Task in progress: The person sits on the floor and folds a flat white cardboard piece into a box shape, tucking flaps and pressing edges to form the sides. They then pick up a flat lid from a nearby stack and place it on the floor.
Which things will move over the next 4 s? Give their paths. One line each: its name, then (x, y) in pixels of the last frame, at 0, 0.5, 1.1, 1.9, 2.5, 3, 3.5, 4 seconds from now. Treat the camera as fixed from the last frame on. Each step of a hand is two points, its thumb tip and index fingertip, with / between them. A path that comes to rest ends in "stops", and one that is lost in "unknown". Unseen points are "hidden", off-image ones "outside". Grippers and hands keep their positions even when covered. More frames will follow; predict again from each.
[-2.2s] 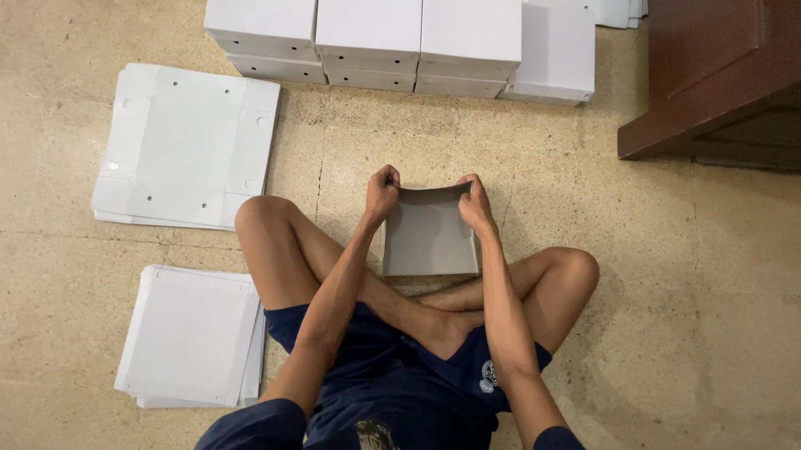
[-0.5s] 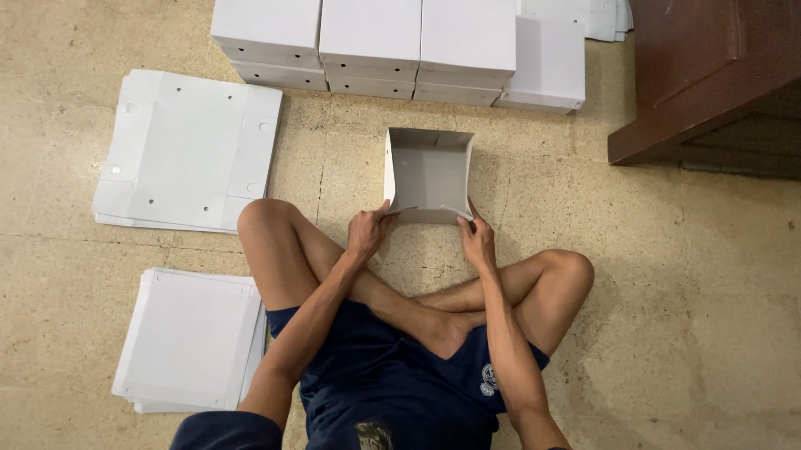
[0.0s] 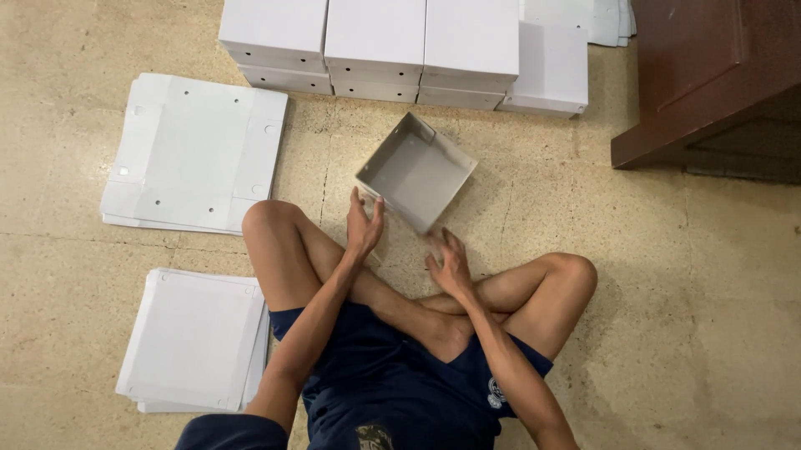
open white cardboard box with gray interior: (417, 172) (427, 184) (435, 188) (426, 214) (426, 214) (424, 214) stops
left hand: (380, 198)/(354, 188) (391, 218)/(380, 193) (397, 221)/(391, 213) (374, 242)/(370, 246) (374, 241)/(370, 245) (385, 186)/(382, 187) stops
right hand: (428, 254)/(428, 236) (449, 237)/(474, 212) (463, 223)/(472, 224) (464, 252)/(472, 258) (461, 252)/(473, 255) (468, 189)/(475, 186) (468, 182)/(468, 188) (470, 180)/(469, 186)

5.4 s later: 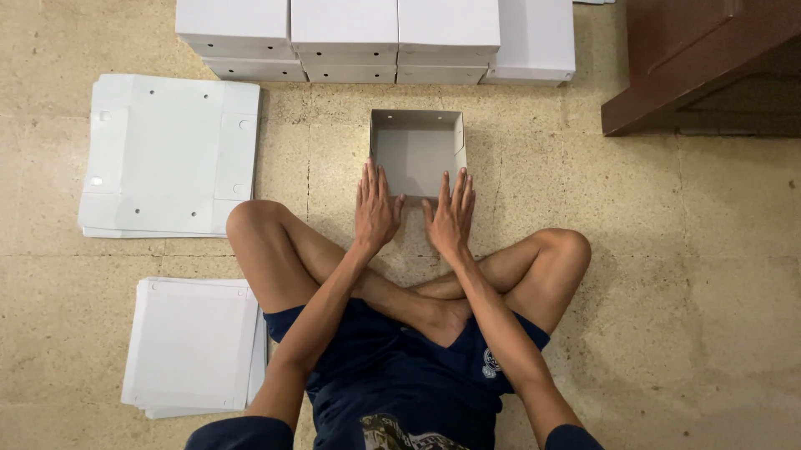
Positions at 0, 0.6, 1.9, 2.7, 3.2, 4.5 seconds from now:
open white cardboard box with gray interior: (417, 154) (418, 146) (372, 194) stops
left hand: (406, 196)/(381, 168) (407, 184)/(384, 158) (245, 241)/(215, 220) (170, 402)/(136, 408) (175, 399)/(135, 410) (183, 399)/(142, 411)
right hand: (423, 201)/(445, 173) (424, 189)/(446, 162) (391, 202)/(411, 167) (195, 290)/(194, 249) (209, 322)/(207, 287) (205, 319)/(207, 288)

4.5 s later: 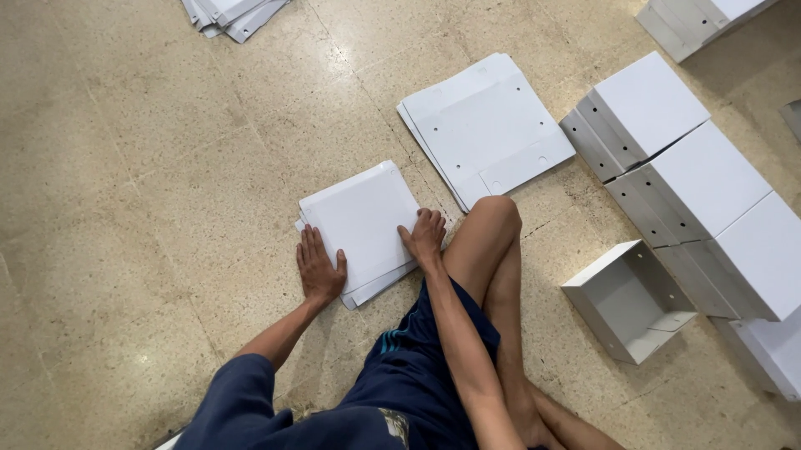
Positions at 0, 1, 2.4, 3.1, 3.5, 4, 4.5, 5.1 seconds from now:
open white cardboard box with gray interior: (630, 301) (630, 301) (630, 301) (630, 301) (630, 301) (630, 301) (684, 300) (718, 341)
flat white cardboard lid with gray underside: (363, 228) (363, 228) (363, 222) (408, 210) (545, 247) (608, 357) (692, 405) (705, 397)
left hand: (341, 252)/(317, 228) (342, 253)/(318, 230) (344, 254)/(320, 230) (343, 252)/(321, 232) (345, 253)/(322, 231) (469, 236)/(476, 218) (626, 299)/(622, 283) (658, 304)/(640, 308)
right hand: (398, 228)/(419, 214) (408, 217)/(421, 214) (410, 215)/(418, 211) (449, 225)/(453, 222) (585, 292)/(580, 287) (642, 420)/(638, 406) outside outside

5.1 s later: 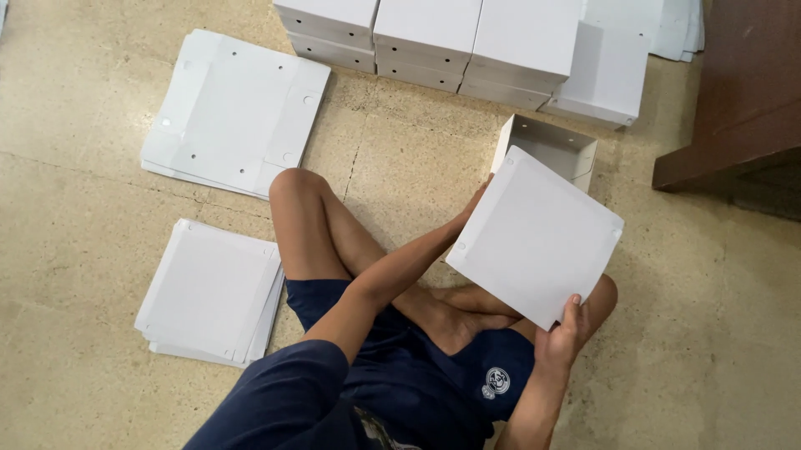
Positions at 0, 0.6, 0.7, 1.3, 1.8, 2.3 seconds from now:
open white cardboard box with gray interior: (544, 162) (551, 196) stops
flat white cardboard lid with gray underside: (536, 238) (534, 203) (516, 171) (424, 215) stops
left hand: (486, 169)/(486, 177) (394, 173)/(392, 173) (373, 171)/(374, 172) (377, 177)/(368, 169) (396, 194)/(393, 152) (398, 193)/(396, 156)
right hand: (579, 285)/(576, 275) (533, 256)/(530, 251) (502, 246)/(501, 234) (438, 269)/(430, 260) (445, 248)/(442, 239) (460, 202)/(471, 159)

